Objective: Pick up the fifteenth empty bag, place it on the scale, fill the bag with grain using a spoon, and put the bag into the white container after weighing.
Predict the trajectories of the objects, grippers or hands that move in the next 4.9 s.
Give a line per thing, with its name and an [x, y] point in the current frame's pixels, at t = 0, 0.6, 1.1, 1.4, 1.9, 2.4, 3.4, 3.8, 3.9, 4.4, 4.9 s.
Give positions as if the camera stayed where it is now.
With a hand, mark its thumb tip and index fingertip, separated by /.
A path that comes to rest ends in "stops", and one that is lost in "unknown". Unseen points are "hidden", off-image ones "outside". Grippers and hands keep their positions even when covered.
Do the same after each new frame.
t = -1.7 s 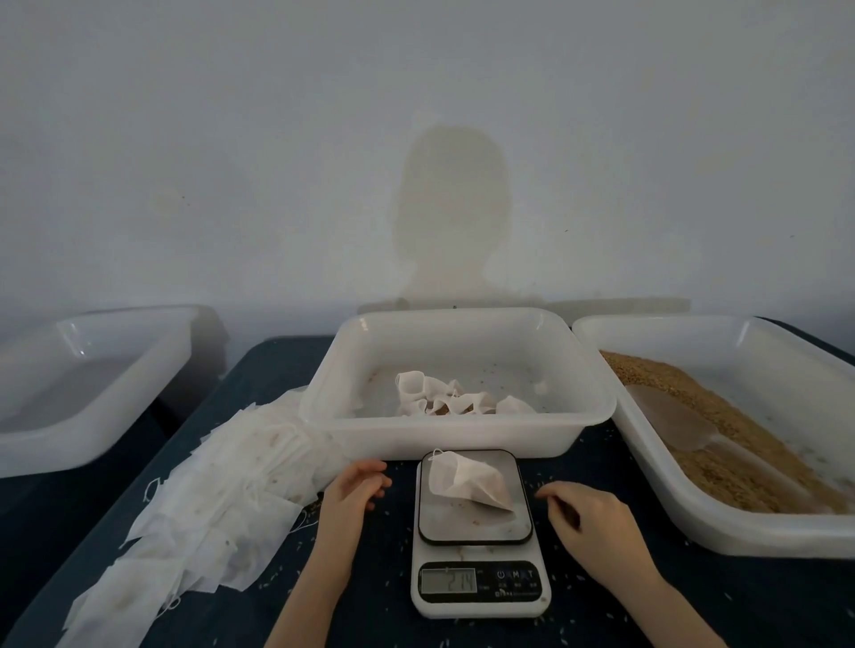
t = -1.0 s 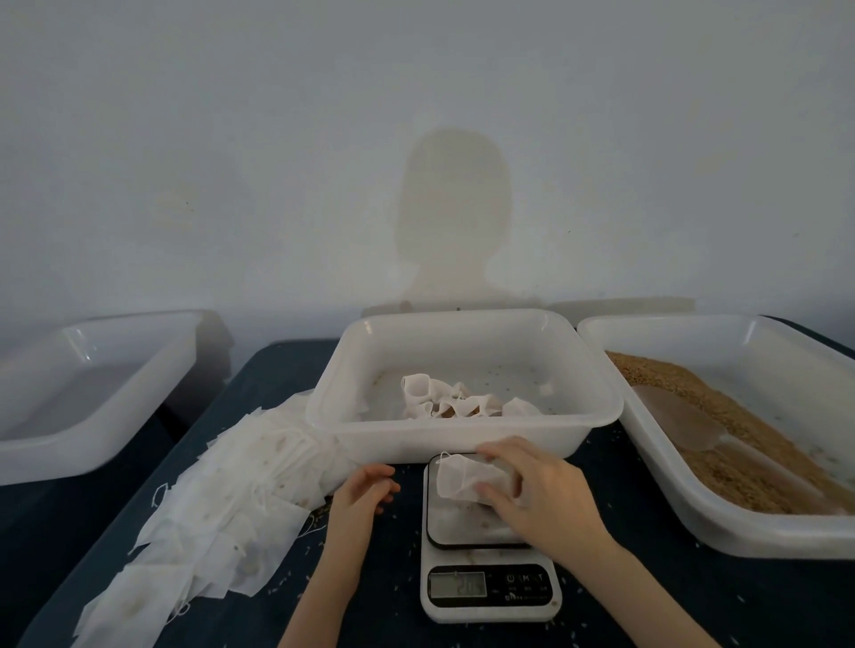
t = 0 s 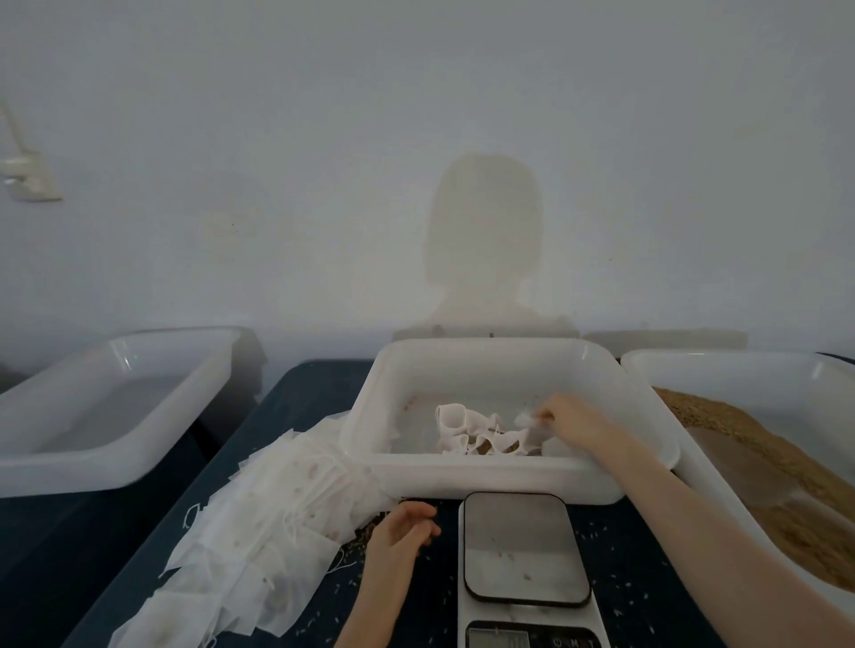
white drawstring filter bag: hidden hidden hidden [294, 482] [408, 494] [479, 488] [519, 522] [521, 508] [521, 505] [545, 502] [564, 508]
left hand: [426, 528]/[437, 521] [402, 510]/[406, 496] [268, 510]/[285, 489] [264, 478]/[276, 468] [380, 474]/[392, 468] [490, 487]/[491, 486] [514, 479]/[524, 502] [503, 471]/[499, 489] [505, 472]/[502, 489] [533, 483]/[527, 502] [588, 516]/[563, 469]
right hand: [548, 422]/[544, 436] [495, 431]/[481, 434] [443, 535]/[420, 540] [444, 541]/[421, 545] [418, 486]/[405, 496] [486, 477]/[476, 485] [512, 480]/[518, 479] [533, 479]/[509, 483] [533, 482]/[505, 486] [551, 480]/[517, 484] [566, 501]/[582, 505]

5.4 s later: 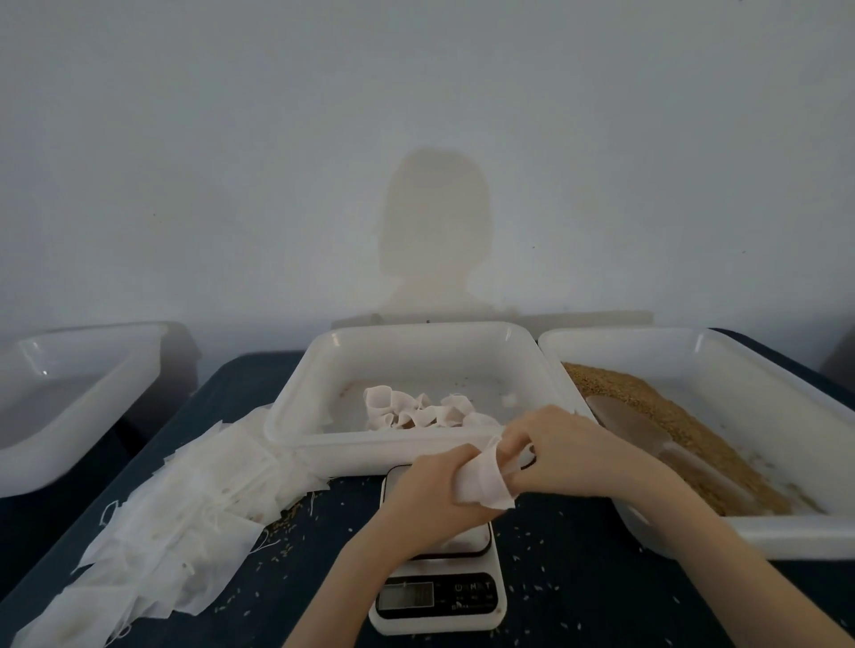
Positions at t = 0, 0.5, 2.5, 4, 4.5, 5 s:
white drawstring filter bag: [481, 481] [498, 469] [504, 481] [407, 469] [418, 468] [430, 462]
clear plastic scoop: [664, 446] [667, 445] [624, 365] [499, 446] [504, 438] [490, 376]
left hand: [509, 495]/[497, 475] [524, 495]/[513, 463] [519, 476]/[515, 439] [438, 497]/[420, 455] [450, 487]/[439, 453] [464, 460]/[440, 447]
right hand: [492, 478]/[476, 481] [671, 450]/[697, 459] [634, 378]/[636, 366] [533, 450]/[510, 430] [533, 437]/[511, 422] [539, 346]/[499, 352]

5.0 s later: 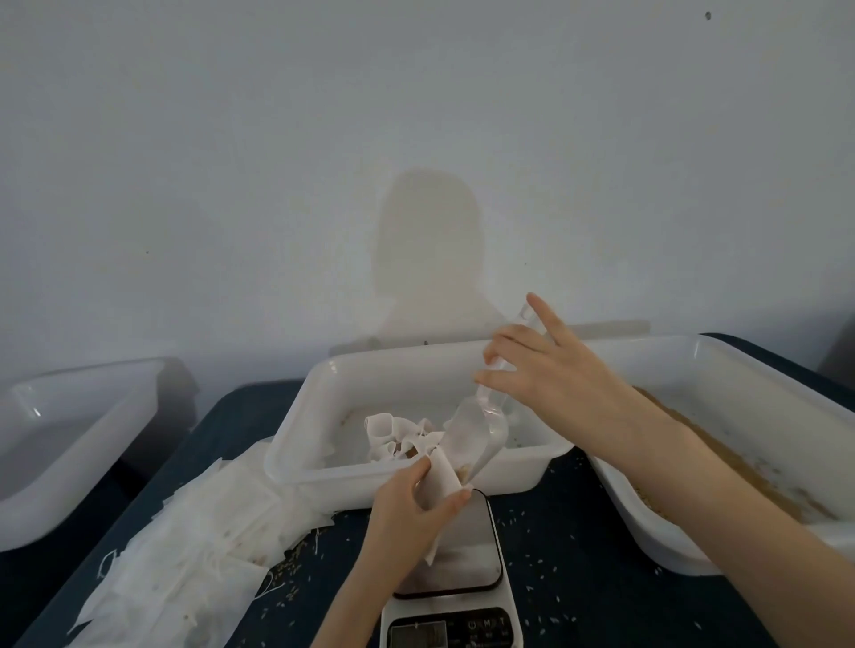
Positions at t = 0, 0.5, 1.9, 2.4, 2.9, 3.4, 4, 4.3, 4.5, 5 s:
white drawstring filter bag: [436, 492] [439, 486] [436, 530] [430, 556] [413, 554] [445, 500] [508, 432] [529, 437] [539, 435] [537, 439]
clear plastic scoop: [490, 404] [523, 427] [676, 454] [681, 459] [681, 459] [681, 459] [681, 459] [671, 449] [673, 449] [684, 447]
left hand: [469, 488]/[445, 476] [464, 480]/[450, 467] [454, 554]/[418, 480] [418, 604]/[395, 499] [411, 578]/[396, 513] [455, 531]/[413, 454] [516, 463]/[506, 433] [536, 459]/[529, 435] [548, 457]/[536, 430] [549, 457]/[539, 426]
right hand: [538, 369]/[498, 376] [546, 405]/[516, 392] [689, 450]/[692, 425] [502, 512]/[484, 509] [392, 561]/[409, 536] [435, 467]/[439, 482] [520, 396]/[523, 412] [657, 415]/[650, 419] [678, 452]/[680, 452] [692, 438]/[681, 439]

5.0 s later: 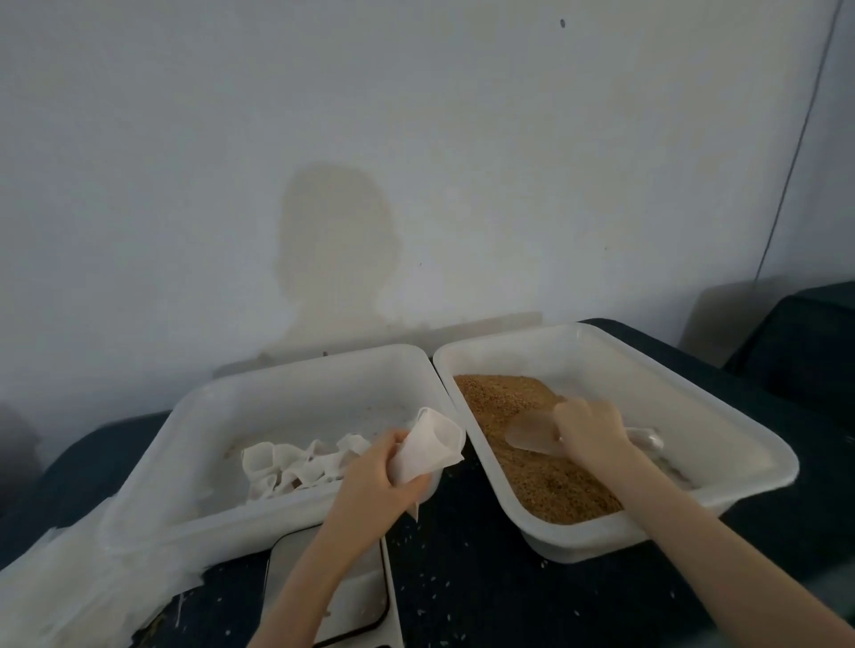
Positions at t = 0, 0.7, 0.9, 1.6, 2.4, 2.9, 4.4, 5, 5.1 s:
white drawstring filter bag: [423, 450] [426, 448] [429, 450] [404, 453] [365, 464] [377, 467] [381, 472] [354, 539] [352, 542]
clear plastic scoop: [564, 436] [548, 425] [553, 424] [517, 392] [470, 429] [467, 429] [462, 397] [527, 444] [524, 445]
left hand: [431, 470]/[421, 438] [434, 467]/[426, 438] [439, 470]/[430, 439] [414, 471]/[404, 439] [374, 483]/[363, 453] [408, 472]/[393, 420] [390, 447]/[385, 414] [343, 593]/[367, 547] [349, 562]/[372, 529]
right hand: [570, 426]/[563, 428] [552, 415]/[553, 415] [553, 416]/[546, 412] [522, 403]/[516, 375] [484, 433]/[450, 402] [473, 427]/[442, 410] [461, 399]/[467, 405] [520, 438]/[540, 447] [518, 434]/[538, 446]

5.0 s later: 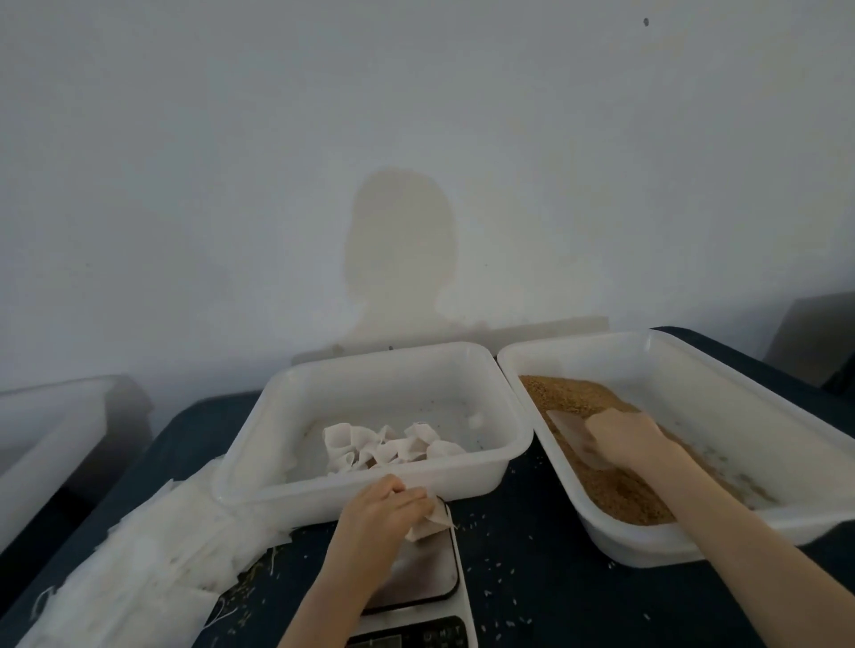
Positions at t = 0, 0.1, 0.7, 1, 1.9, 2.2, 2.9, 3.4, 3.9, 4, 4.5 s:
white drawstring filter bag: [423, 518] [422, 520] [396, 528] [393, 528] [393, 528] [393, 528] [393, 528] [393, 528] [382, 523] [392, 508] [426, 390]
clear plastic scoop: [597, 445] [594, 446] [613, 459] stops
left hand: [415, 564]/[439, 525] [422, 537]/[444, 509] [360, 528]/[374, 507] [312, 530]/[331, 524] [304, 535]/[321, 529] stops
right hand: [588, 439]/[610, 450] [587, 436]/[608, 449] [461, 494]/[456, 496] [477, 491]/[466, 498] [483, 494]/[471, 501] [483, 496]/[471, 501] [483, 496]/[470, 501] [446, 494]/[433, 487] [370, 508]/[363, 491] [379, 486]/[373, 477] [428, 364]/[425, 365]

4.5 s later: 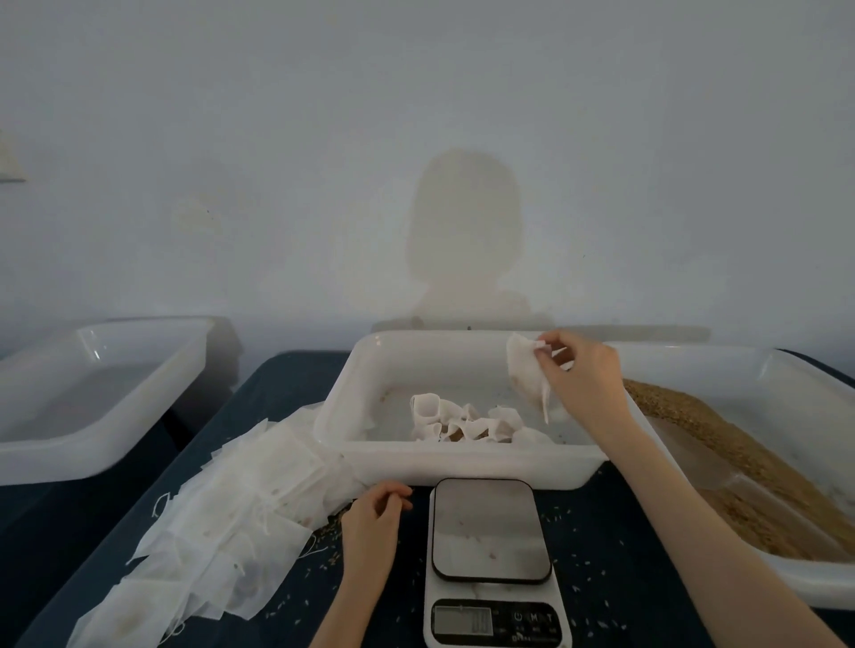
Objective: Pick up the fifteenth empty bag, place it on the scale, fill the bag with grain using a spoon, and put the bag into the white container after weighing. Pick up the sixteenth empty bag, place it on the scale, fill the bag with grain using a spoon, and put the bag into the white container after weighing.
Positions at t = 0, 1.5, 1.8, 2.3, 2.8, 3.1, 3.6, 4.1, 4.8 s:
white drawstring filter bag: [529, 373] [533, 428] stops
white drawstring filter bag: hidden [316, 470] [316, 481] [330, 503] [430, 488] [478, 484] [499, 500] [509, 491] [526, 491]
left hand: [396, 493]/[412, 492] [329, 546]/[332, 503] [334, 565]/[346, 534] [334, 500]/[351, 491] [435, 459]/[430, 451] [485, 463]/[484, 461] [507, 481]/[512, 489] [505, 475]/[520, 474] [510, 469]/[515, 476]
right hand: [539, 346]/[535, 347] [450, 519]/[444, 523] [452, 528]/[446, 536] [452, 526]/[447, 538] [439, 505]/[439, 505] [474, 482]/[482, 491] [494, 473]/[515, 503] [514, 476]/[522, 495] [541, 466]/[534, 482]

